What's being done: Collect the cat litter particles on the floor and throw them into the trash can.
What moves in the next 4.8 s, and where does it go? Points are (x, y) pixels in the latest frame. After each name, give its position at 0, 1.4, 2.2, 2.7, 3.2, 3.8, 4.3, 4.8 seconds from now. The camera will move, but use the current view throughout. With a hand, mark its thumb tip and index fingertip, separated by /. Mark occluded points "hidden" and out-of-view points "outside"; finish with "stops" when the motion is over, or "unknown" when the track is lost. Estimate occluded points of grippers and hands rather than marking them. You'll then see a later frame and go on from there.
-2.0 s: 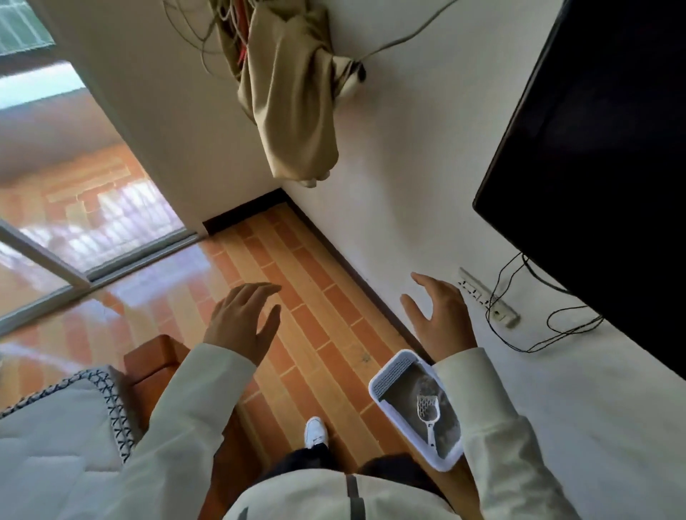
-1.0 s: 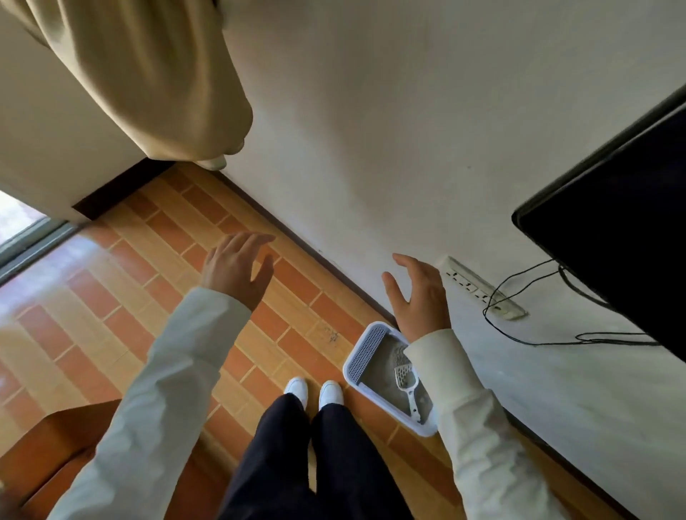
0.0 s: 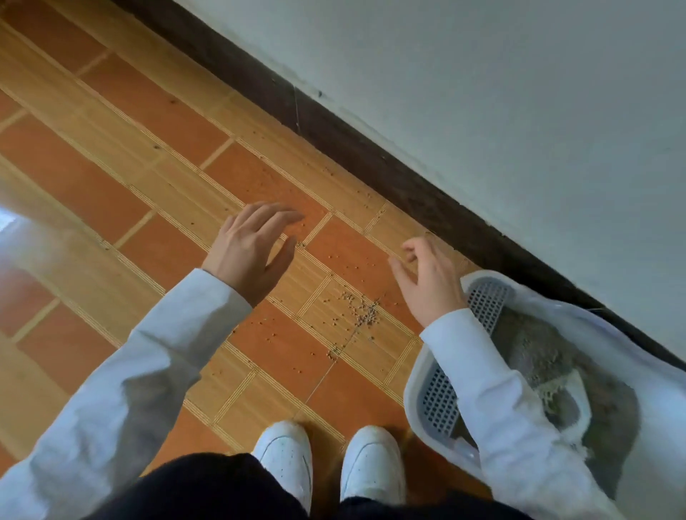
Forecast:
grey cat litter particles: (364, 315) (364, 315) (364, 315) (364, 315) (364, 315) (364, 315) (352, 298) (317, 300)
left hand: (293, 235)/(300, 217) (283, 286)/(306, 276) unknown
right hand: (392, 258)/(401, 248) (318, 306)/(322, 314) (374, 328)/(373, 331) (299, 309)/(308, 318) (348, 296)/(370, 299) (364, 311)/(367, 307) (350, 303)/(367, 309) (341, 309)/(346, 306)

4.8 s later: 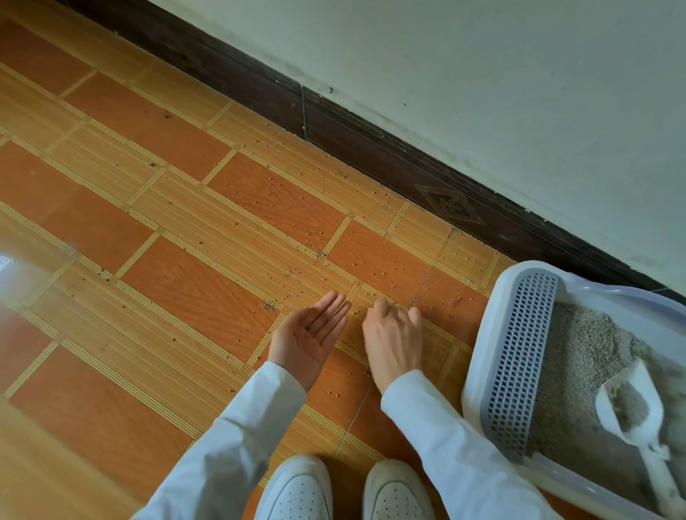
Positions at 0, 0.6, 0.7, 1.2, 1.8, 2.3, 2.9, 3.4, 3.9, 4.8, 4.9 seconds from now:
grey cat litter particles: (345, 313) (296, 321) (297, 321) (306, 323) (290, 305) (266, 305) (274, 302) (264, 305) (262, 308) stops
left hand: (316, 310)/(342, 298) (298, 300)/(323, 286) (298, 299)/(324, 286) (306, 297)/(332, 286) (288, 276)/(312, 263) (259, 273)/(281, 256) (260, 269)/(284, 253) (251, 272)/(274, 257) (254, 277)/(274, 261) (254, 280)/(275, 265) (256, 281)/(277, 266)
right hand: (375, 320)/(381, 317) (393, 303)/(401, 305) (403, 308)/(402, 302) (327, 295)/(335, 301) (379, 266)/(382, 264) (314, 246)/(330, 243) (284, 236)/(297, 243) (319, 229)/(317, 225) (340, 246)/(361, 252) (323, 246)/(322, 252) (325, 243)/(322, 251)

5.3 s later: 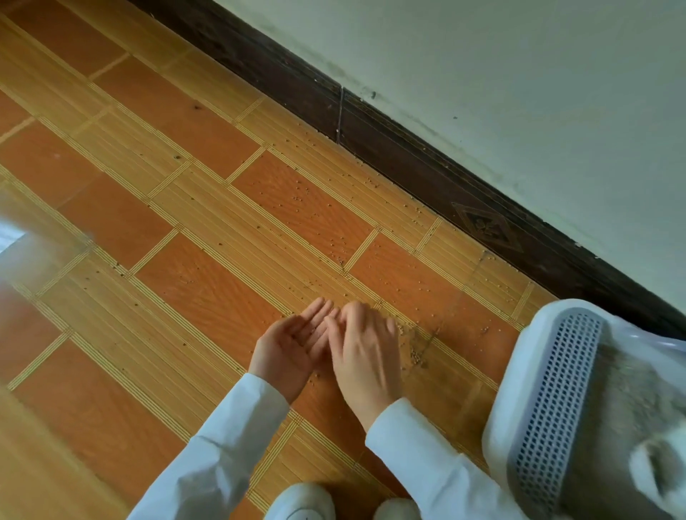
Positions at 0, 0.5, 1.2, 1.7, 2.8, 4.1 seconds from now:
grey cat litter particles: (301, 342) (330, 369) (338, 363) (325, 353) (325, 351) (336, 295)
left hand: (305, 318)/(330, 306) (340, 348)/(370, 341) (348, 343)/(378, 336) (333, 333)/(361, 323) (334, 330)/(362, 319) (330, 274)/(358, 247)
right hand: (333, 317)/(342, 321) (413, 357)/(430, 364) (371, 347)/(376, 356) (425, 334)/(425, 336) (430, 347)/(428, 344) (405, 268)/(400, 267)

